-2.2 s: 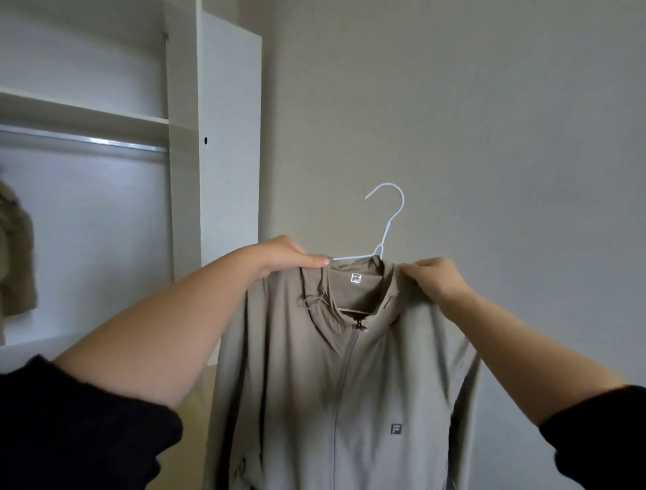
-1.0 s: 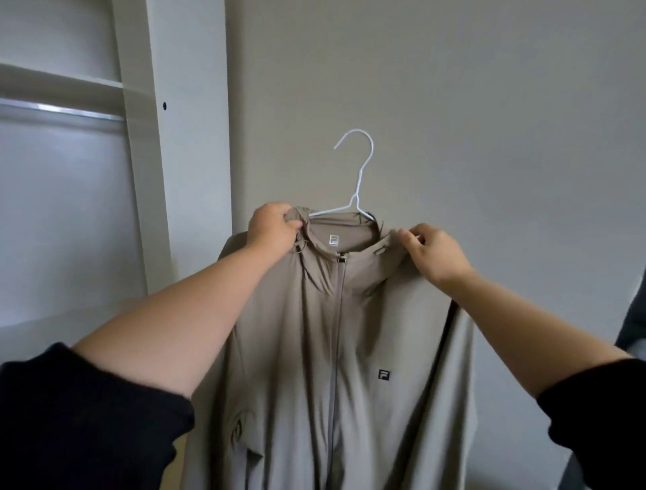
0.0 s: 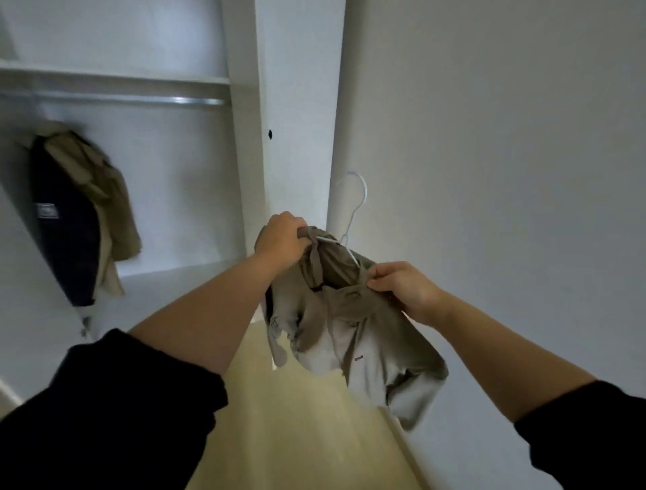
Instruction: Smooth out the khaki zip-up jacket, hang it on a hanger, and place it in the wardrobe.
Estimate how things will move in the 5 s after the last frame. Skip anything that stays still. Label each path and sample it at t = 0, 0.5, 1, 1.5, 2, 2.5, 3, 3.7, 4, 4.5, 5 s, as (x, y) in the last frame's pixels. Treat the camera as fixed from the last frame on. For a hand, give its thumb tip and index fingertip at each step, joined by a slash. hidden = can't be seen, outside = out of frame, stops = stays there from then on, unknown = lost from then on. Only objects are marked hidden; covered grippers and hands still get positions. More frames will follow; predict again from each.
khaki zip-up jacket: (348, 323) (259, 314) (178, 301) (164, 239) (119, 204) (119, 192) (121, 196) (119, 200) (121, 196) (121, 196) hidden
white wire hanger: (345, 237) (251, 176) (166, 140) (109, 115) (92, 111) (95, 112) (85, 116) (88, 121) (86, 116) (86, 116) hidden
left hand: (308, 238)/(306, 240) (154, 194)/(148, 223) (68, 172)/(58, 189) (67, 136)/(63, 135) (61, 123)/(63, 131) (63, 120)/(63, 125) (72, 125)/(70, 130) (89, 145)/(86, 143) (102, 134)/(95, 122) (167, 150)/(168, 130) (256, 177)/(268, 149)
right hand: (371, 288)/(366, 290) (201, 210)/(193, 204) (96, 154)/(98, 159) (123, 161)/(130, 170) (113, 132)/(114, 137) (111, 118)/(112, 123) (112, 120)/(114, 124) (124, 136)/(119, 131) (131, 128)/(130, 118) (189, 149)/(195, 133) (284, 176)/(307, 158)

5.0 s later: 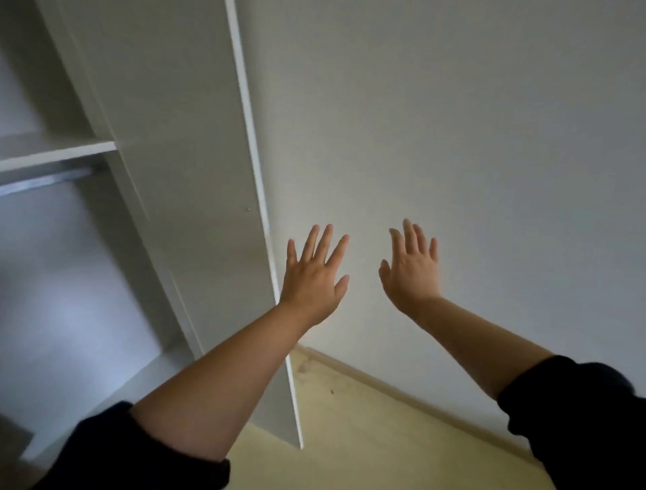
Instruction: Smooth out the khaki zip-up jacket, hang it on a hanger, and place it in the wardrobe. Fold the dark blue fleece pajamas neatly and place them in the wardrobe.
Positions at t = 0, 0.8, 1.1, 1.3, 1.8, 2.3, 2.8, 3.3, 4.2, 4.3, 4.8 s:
left hand: (348, 272)/(344, 232) outside outside outside outside outside outside outside outside outside outside
right hand: (383, 256)/(395, 225) outside outside outside outside outside outside outside outside outside outside

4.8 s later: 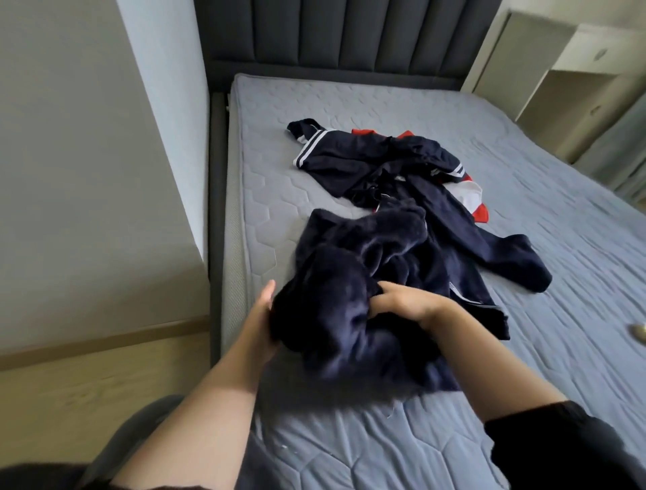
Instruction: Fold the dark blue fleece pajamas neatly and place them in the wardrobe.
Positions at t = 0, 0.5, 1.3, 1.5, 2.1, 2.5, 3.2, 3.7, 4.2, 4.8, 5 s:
dark blue fleece pajama top: (363, 298) (367, 302) (367, 345) (356, 344) (354, 345) (349, 324) (351, 325) (354, 293) (354, 299) (331, 294) (328, 303)
left hand: (283, 280)/(308, 293) (293, 283)/(304, 282) (312, 329)/(321, 323) (304, 302)/(287, 296) (326, 299)/(299, 288) (378, 319)/(362, 260) (317, 296)/(322, 298) (339, 331)/(335, 319) (347, 257)/(349, 265) (266, 247)/(270, 248) (265, 251)/(267, 250)
right hand: (361, 316)/(350, 314) (354, 276)/(392, 246) (367, 281)/(385, 256) (367, 295)/(359, 283) (362, 390)/(344, 340) (388, 262)/(391, 258) (371, 411)/(357, 331) (393, 299)/(397, 285) (359, 272)/(357, 267) (301, 246)/(294, 246) (295, 248)/(292, 250)

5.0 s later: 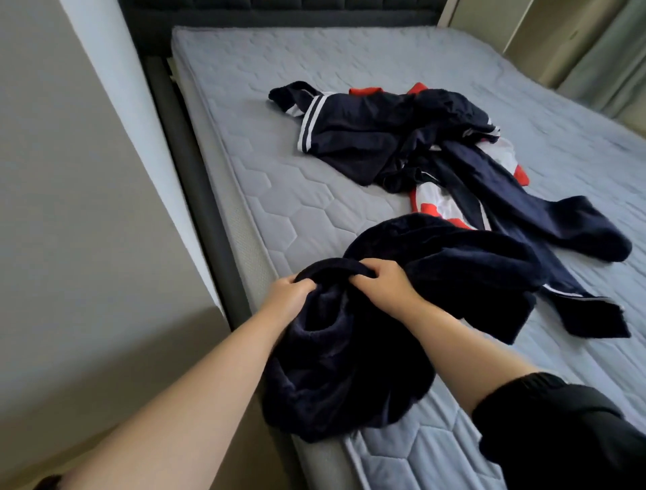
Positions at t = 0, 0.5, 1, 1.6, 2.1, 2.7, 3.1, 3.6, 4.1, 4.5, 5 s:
dark blue fleece pajama top: (378, 318) (411, 330) hidden hidden hidden hidden hidden hidden outside outside outside
left hand: (314, 288)/(320, 289) (343, 285)/(345, 298) unknown
right hand: (353, 275)/(348, 278) (411, 287)/(397, 298) unknown

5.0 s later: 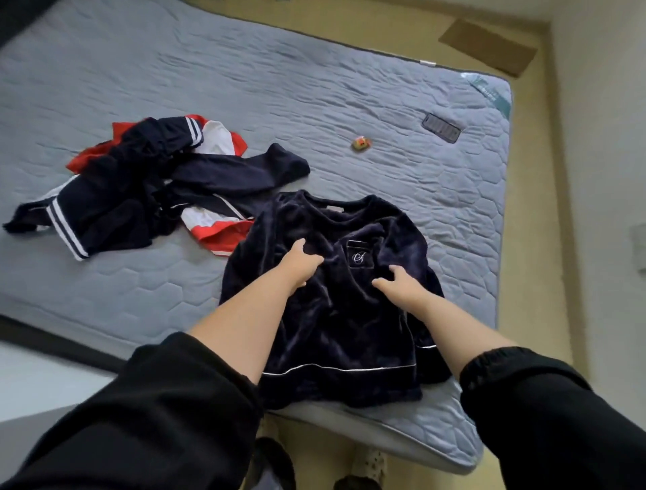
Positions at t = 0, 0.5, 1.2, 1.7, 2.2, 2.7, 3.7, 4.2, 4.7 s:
dark blue fleece pajama top: (338, 303) (338, 303) (322, 311) (328, 344) (330, 363) (336, 358) (336, 370) (333, 372) (327, 382)
left hand: (320, 257)/(303, 237) (326, 392)/(326, 358) (343, 370)/(337, 340) (325, 394)/(331, 386) (313, 416)/(325, 398) (314, 412)/(323, 404) (255, 396)/(243, 380) (233, 386)/(235, 382) (180, 399)/(162, 383)
right hand: (373, 279)/(390, 267) (370, 390)/(375, 359) (361, 369)/(364, 354) (380, 406)/(375, 394) (382, 421)/(382, 406) (418, 410)/(429, 396) (296, 417)/(301, 384) (289, 412)/(302, 379) (286, 409)/(300, 376)

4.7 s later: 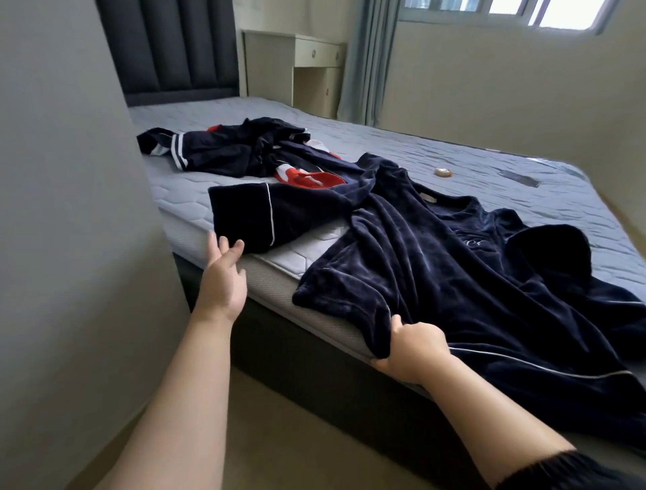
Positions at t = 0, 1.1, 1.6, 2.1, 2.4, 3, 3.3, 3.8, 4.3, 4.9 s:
dark blue fleece pajama top: (449, 288) (440, 290) (431, 280) (420, 263) (429, 266) (421, 252) (418, 234) (406, 226) (430, 268) (434, 268)
left hand: (241, 245)/(223, 230) (353, 308)/(346, 283) (320, 288)/(321, 281) (328, 293)/(336, 279) (317, 267)/(327, 264) (252, 216)/(211, 208) (276, 180)/(271, 180) (370, 166)/(399, 150) (361, 251)/(364, 262) (430, 292)/(436, 293)
right hand: (368, 351)/(395, 305) (430, 332)/(439, 317) (367, 305)/(380, 287) (377, 323)/(382, 293) (372, 305)/(373, 270) (332, 245)/(342, 225) (344, 237)/(355, 226) (397, 161)/(379, 163) (459, 289)/(462, 316) (531, 297)/(506, 311)

